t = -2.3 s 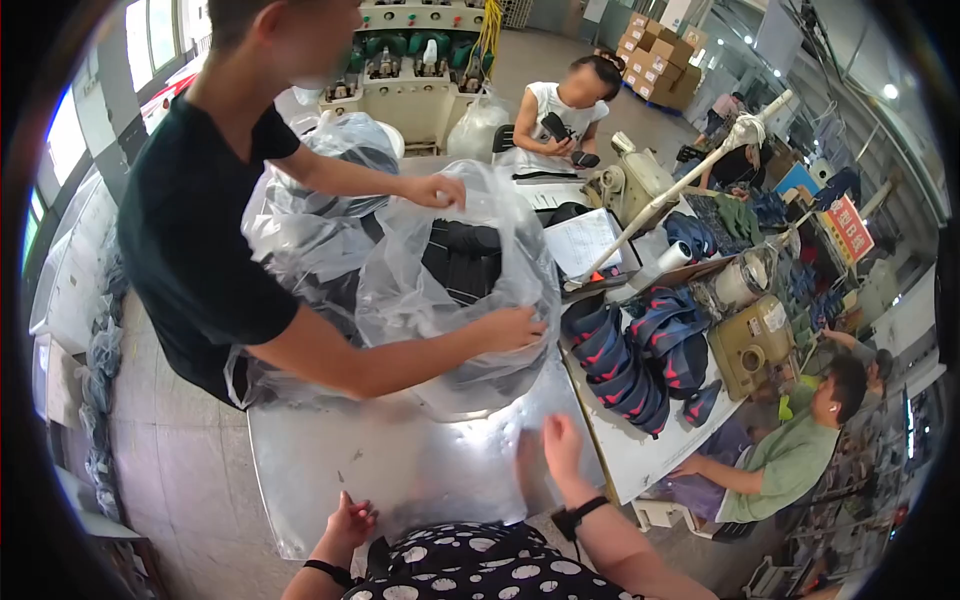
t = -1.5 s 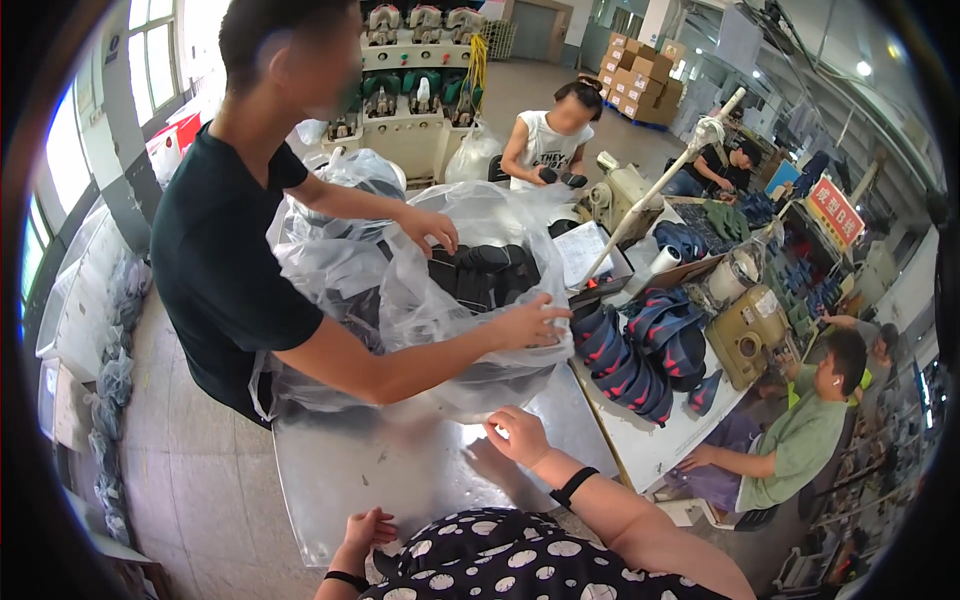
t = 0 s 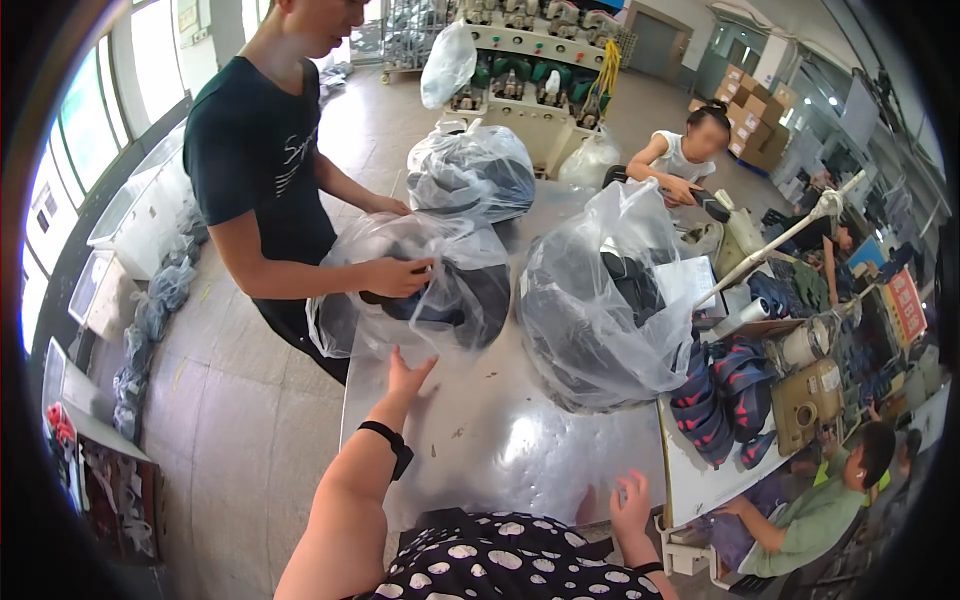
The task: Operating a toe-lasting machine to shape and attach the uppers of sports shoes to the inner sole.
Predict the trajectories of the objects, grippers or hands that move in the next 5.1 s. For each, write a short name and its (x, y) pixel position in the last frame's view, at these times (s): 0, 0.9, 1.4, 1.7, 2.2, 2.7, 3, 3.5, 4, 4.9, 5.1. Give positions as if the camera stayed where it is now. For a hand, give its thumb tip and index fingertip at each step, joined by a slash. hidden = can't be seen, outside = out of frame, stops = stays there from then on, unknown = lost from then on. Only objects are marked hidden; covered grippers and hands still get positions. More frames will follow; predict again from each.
clear plastic bag: (420, 285) (441, 371) (407, 375) (396, 369) (504, 314) (587, 310) (590, 328) (507, 409) (490, 396) (595, 280) (585, 258)
left hand: (433, 362)/(397, 347) (487, 497)/(483, 498) (372, 443)/(347, 429) (407, 447)/(395, 437) (482, 417)/(480, 416) (416, 394)/(411, 393) (405, 382)/(404, 393) (477, 412)/(454, 396) (486, 445)/(484, 426) (490, 413)/(458, 376) (490, 391)/(468, 365)
right hand: (617, 493)/(622, 481) (572, 458)/(572, 451) (502, 376)/(491, 388) (482, 372)/(478, 376) (629, 243)/(611, 232) (732, 224)/(716, 216) (690, 232)/(677, 230) (553, 447)/(583, 398) (515, 453)/(499, 417) (669, 233)/(656, 224) (673, 214)/(654, 200)

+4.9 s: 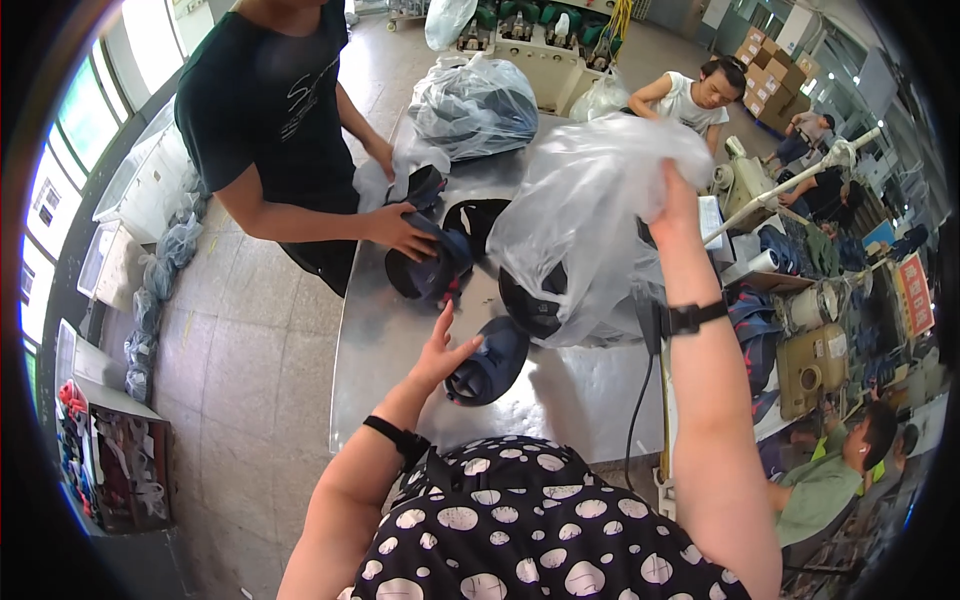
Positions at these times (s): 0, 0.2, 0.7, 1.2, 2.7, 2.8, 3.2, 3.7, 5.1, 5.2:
clear plastic bag: (593, 210) (582, 186) (548, 333) (607, 190) (642, 291) (587, 308) (508, 366) (325, 268) (416, 129) (416, 129)
navy and red shoe upper: hidden hidden hidden hidden (533, 322) (533, 322) (533, 322) (533, 322) (502, 261) (484, 228)
stack of navy shoe uppers: (429, 255) (429, 255) (429, 255) (429, 255) (429, 255) (429, 255) (429, 255) (429, 255) (429, 255) (411, 184)
left hand: (480, 340)/(450, 303) (480, 316)/(460, 291) (448, 353)/(424, 335) (461, 354)/(425, 324) (453, 394)/(428, 365) (461, 403)/(437, 357) (512, 411)/(510, 336) (323, 264)/(329, 261) (443, 216)/(410, 193) (449, 280)/(425, 235)
right hand: (664, 155)/(650, 147) (666, 134)/(647, 120) (631, 357)/(642, 331) (668, 164)/(658, 152) (648, 320)/(634, 296) (596, 339)/(599, 312) (492, 354)/(505, 299) (543, 389)/(539, 372) (540, 268)/(540, 265) (521, 230)/(524, 227)

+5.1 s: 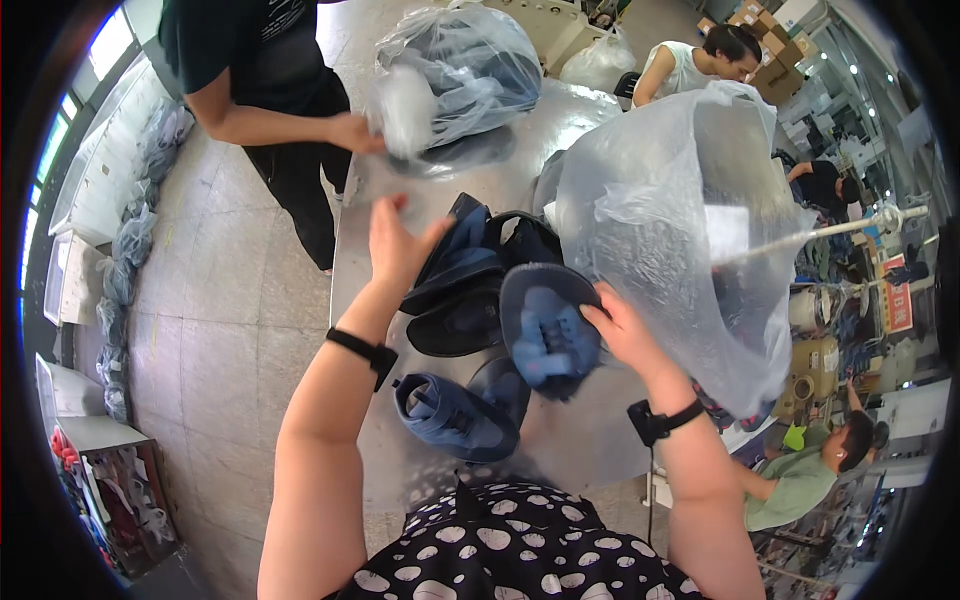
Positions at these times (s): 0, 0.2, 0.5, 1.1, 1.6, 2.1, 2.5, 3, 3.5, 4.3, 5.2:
navy and red shoe upper: (549, 330) (520, 276) (505, 285) (491, 404) (485, 460) (569, 567) outside outside outside outside outside
stack of navy shoe uppers: (456, 282) (450, 284) (429, 273) (394, 398) (410, 408) (564, 510) outside outside outside outside outside
navy shoe upper with black lining: (525, 240) (519, 254) (505, 284) (482, 335) (495, 379) (625, 509) outside outside outside hidden outside
left hand: (446, 230)/(398, 196) (456, 310)/(420, 250) (407, 294)/(387, 277) (396, 408)/(401, 390) (416, 438)/(426, 420) (559, 536)/(570, 525) outside outside outside outside outside
right hand: (579, 313)/(576, 305) (552, 256)/(552, 247) (539, 266)/(553, 274) (513, 375)/(510, 386) (498, 441)/(489, 443) (588, 553)/(580, 544) outside outside outside unknown

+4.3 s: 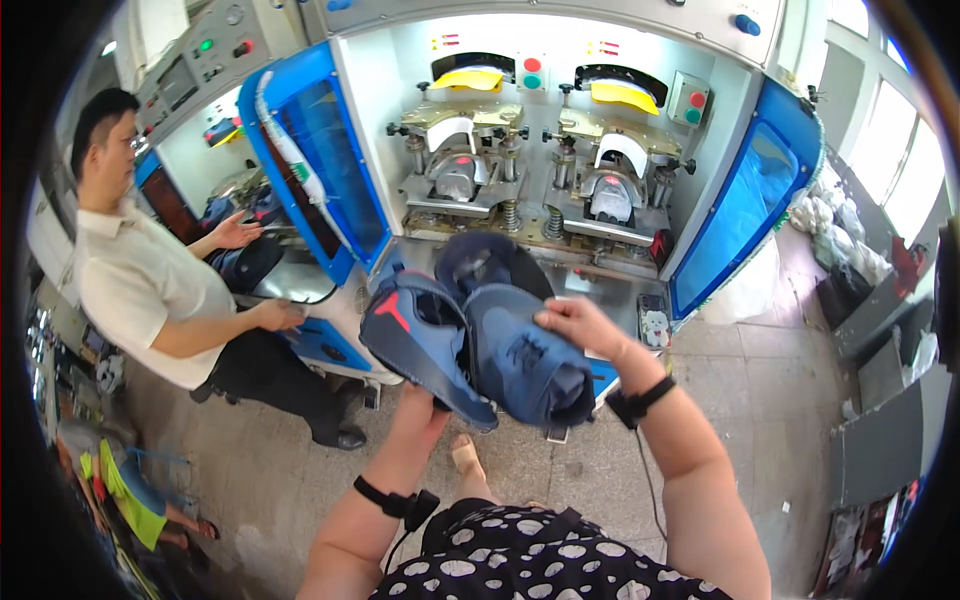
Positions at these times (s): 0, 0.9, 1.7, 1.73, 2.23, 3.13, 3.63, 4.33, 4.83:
navy and red shoe upper: (528, 357) (511, 305) (518, 270) (522, 272) (602, 109) (617, 85) stops
navy and red shoe upper: hidden hidden (558, 241) (558, 241) (558, 241) (558, 241) (564, 285) (471, 96) (463, 74)
stack of navy shoe uppers: (425, 342) (434, 281) (437, 281) (439, 280) (446, 286) (444, 279) (446, 283) (465, 279) (459, 278)
navy shoe upper with black lining: (489, 265) (486, 226) (497, 214) stops
left hand: (443, 369)/(443, 352) (445, 294)/(453, 296) (453, 291)/(463, 297) (454, 290)/(464, 296) (453, 299)/(463, 301) (451, 291)/(461, 296) (455, 293)/(464, 298) (473, 294)/(479, 299) (466, 296)/(472, 301)
right hand: (537, 320)/(542, 329) (512, 268)/(523, 266) (553, 307)/(548, 277) (553, 325)/(543, 295) (614, 154)/(633, 133) (658, 134)/(662, 124) (565, 304)/(583, 290) (477, 103)/(498, 90) (474, 86)/(488, 69)

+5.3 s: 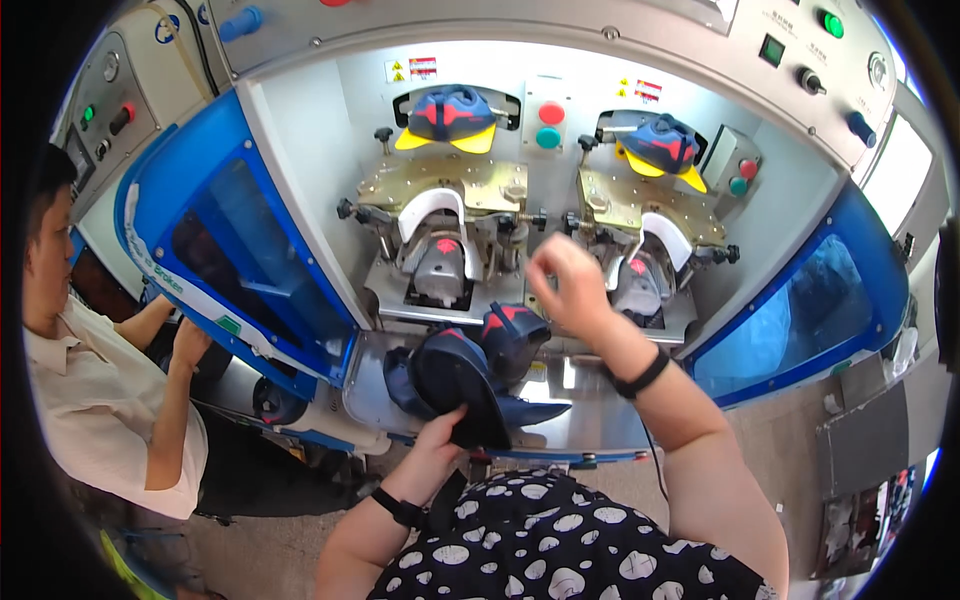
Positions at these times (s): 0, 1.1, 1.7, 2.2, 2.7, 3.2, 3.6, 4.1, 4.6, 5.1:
stack of navy shoe uppers: (454, 384) (445, 408) (537, 395) (534, 402) (520, 392) (478, 385) (453, 395) (467, 388) (512, 380) (524, 379)
navy shoe upper with black lining: (513, 339) (513, 339) (513, 339) (513, 339) (513, 339) (513, 339) (513, 339) (513, 339) (637, 379) (608, 395)
left hand: (463, 405)/(474, 404) (452, 437)/(454, 419) (500, 393)/(474, 387) (453, 368)/(431, 381) (393, 398)/(389, 391) (456, 405)/(455, 401) (421, 413)/(418, 404) (438, 397)/(440, 392) (487, 386)/(480, 374) (481, 393)/(474, 378)
right hand: (532, 283)/(534, 261) (543, 427)/(551, 406) (586, 389)/(592, 370) (565, 413)/(578, 389) (541, 392)/(560, 364) (554, 378)/(568, 353) (549, 387)/(569, 354) (495, 438)/(497, 417) (621, 393)/(657, 390) (610, 420)/(635, 381)

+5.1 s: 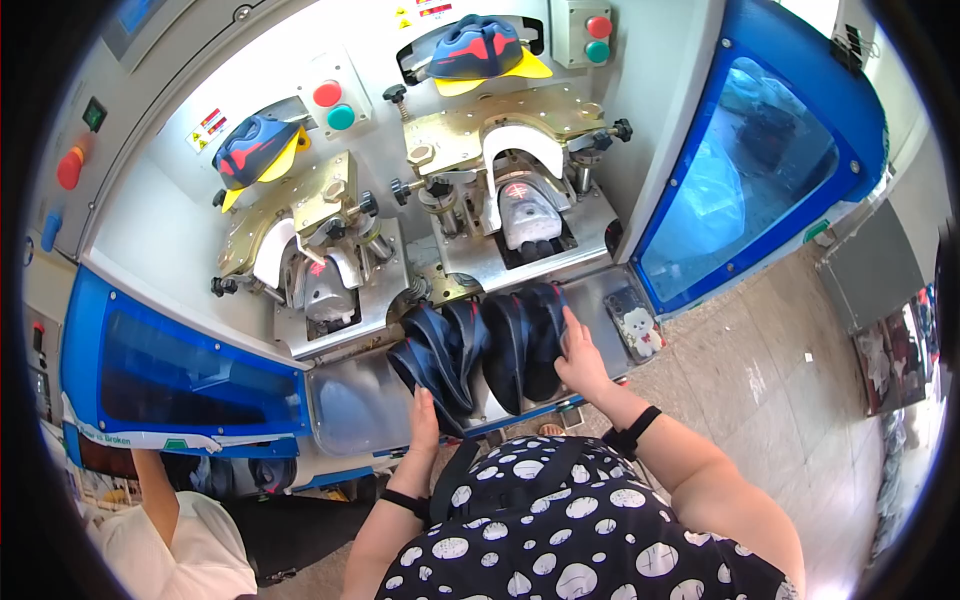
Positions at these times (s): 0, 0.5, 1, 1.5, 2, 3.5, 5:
navy and red shoe upper: (255, 150) (255, 150) (255, 150) (255, 150) (255, 149) (325, 306) (332, 306)
stack of navy shoe uppers: (447, 360) (452, 364) (427, 370) stops
navy shoe upper with black lining: (543, 337) (538, 336) (517, 337) stops
left hand: (423, 387)/(414, 372) (454, 395)/(436, 378) (382, 428)/(394, 425) (350, 407)/(357, 406) (345, 395)/(355, 392) (305, 347)/(329, 347) (324, 360)/(351, 362)
right hand: (564, 358)/(571, 307) (565, 347)/(574, 307) (483, 385)/(472, 376) (331, 63)/(348, 62) (241, 153)/(257, 132) (308, 355)/(315, 347) (313, 355)/(310, 303)

